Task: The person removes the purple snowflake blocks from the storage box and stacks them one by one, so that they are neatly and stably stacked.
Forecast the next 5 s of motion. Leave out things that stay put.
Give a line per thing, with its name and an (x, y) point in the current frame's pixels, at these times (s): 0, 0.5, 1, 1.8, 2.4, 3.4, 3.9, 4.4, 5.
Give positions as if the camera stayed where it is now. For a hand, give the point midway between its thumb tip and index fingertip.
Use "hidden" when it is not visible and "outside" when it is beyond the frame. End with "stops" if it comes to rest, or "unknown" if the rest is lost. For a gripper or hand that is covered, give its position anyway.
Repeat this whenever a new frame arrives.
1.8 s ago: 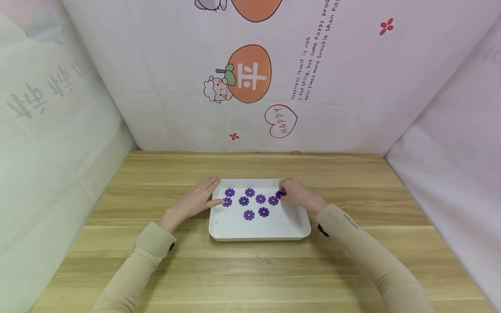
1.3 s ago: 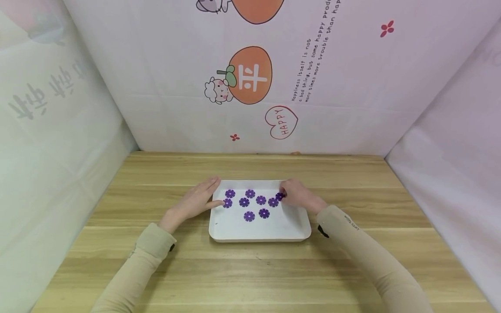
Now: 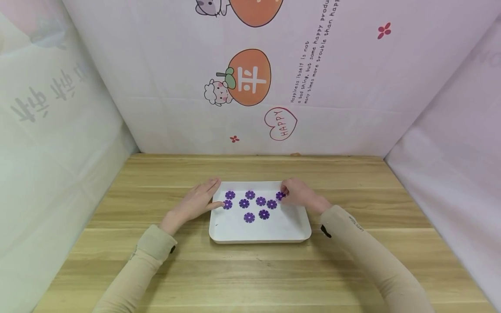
purple snowflake block: (280, 196) (286, 193) (296, 192) (312, 196) (324, 199) (329, 203) stops
right hand: (287, 197) (293, 195) (302, 195) (320, 198) (330, 201) (336, 205) (336, 206) (336, 205) (335, 202)

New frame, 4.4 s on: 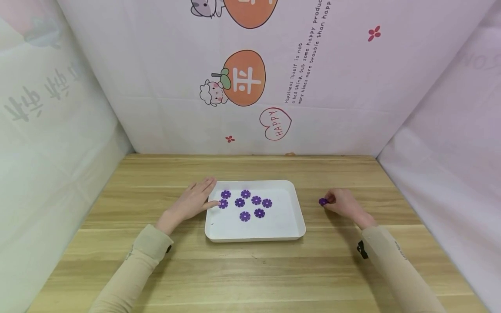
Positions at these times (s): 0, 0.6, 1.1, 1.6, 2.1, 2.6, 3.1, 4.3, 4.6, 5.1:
right hand: (330, 203) (329, 200) (320, 193) (310, 190) (299, 190) (288, 192) (281, 195) (274, 198) (274, 200) (273, 203)

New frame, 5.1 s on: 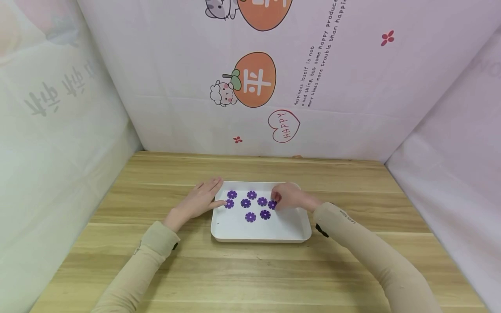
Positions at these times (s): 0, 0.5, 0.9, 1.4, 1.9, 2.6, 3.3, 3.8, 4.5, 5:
purple snowflake block: (272, 205) (272, 205) (271, 205) (271, 206) (271, 206) (271, 206) (271, 206) (275, 204) (285, 197) (296, 195)
right hand: (279, 205) (278, 205) (278, 206) (278, 206) (277, 205) (278, 206) (278, 206) (281, 205) (291, 200) (304, 198)

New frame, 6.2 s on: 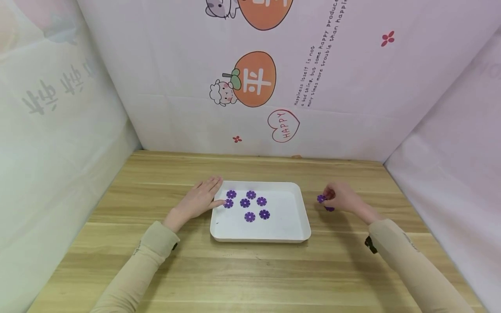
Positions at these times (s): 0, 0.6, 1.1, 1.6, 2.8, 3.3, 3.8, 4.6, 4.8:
purple snowflake block: (322, 198) (327, 202) (328, 204) stops
right hand: (328, 201) (333, 204) (336, 206) (335, 207) (336, 206) (332, 199) (321, 194) (304, 198) (298, 200)

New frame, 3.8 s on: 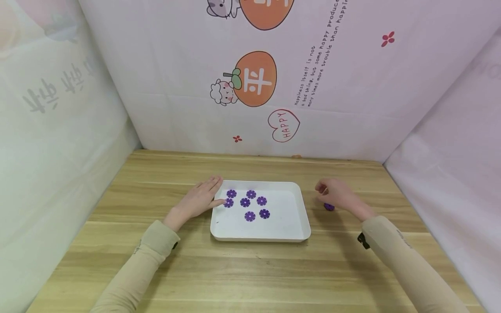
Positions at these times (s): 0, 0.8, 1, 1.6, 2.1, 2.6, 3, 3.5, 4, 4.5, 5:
right hand: (321, 194) (304, 197) (298, 199) (288, 205) (279, 210) (275, 213) (272, 214) stops

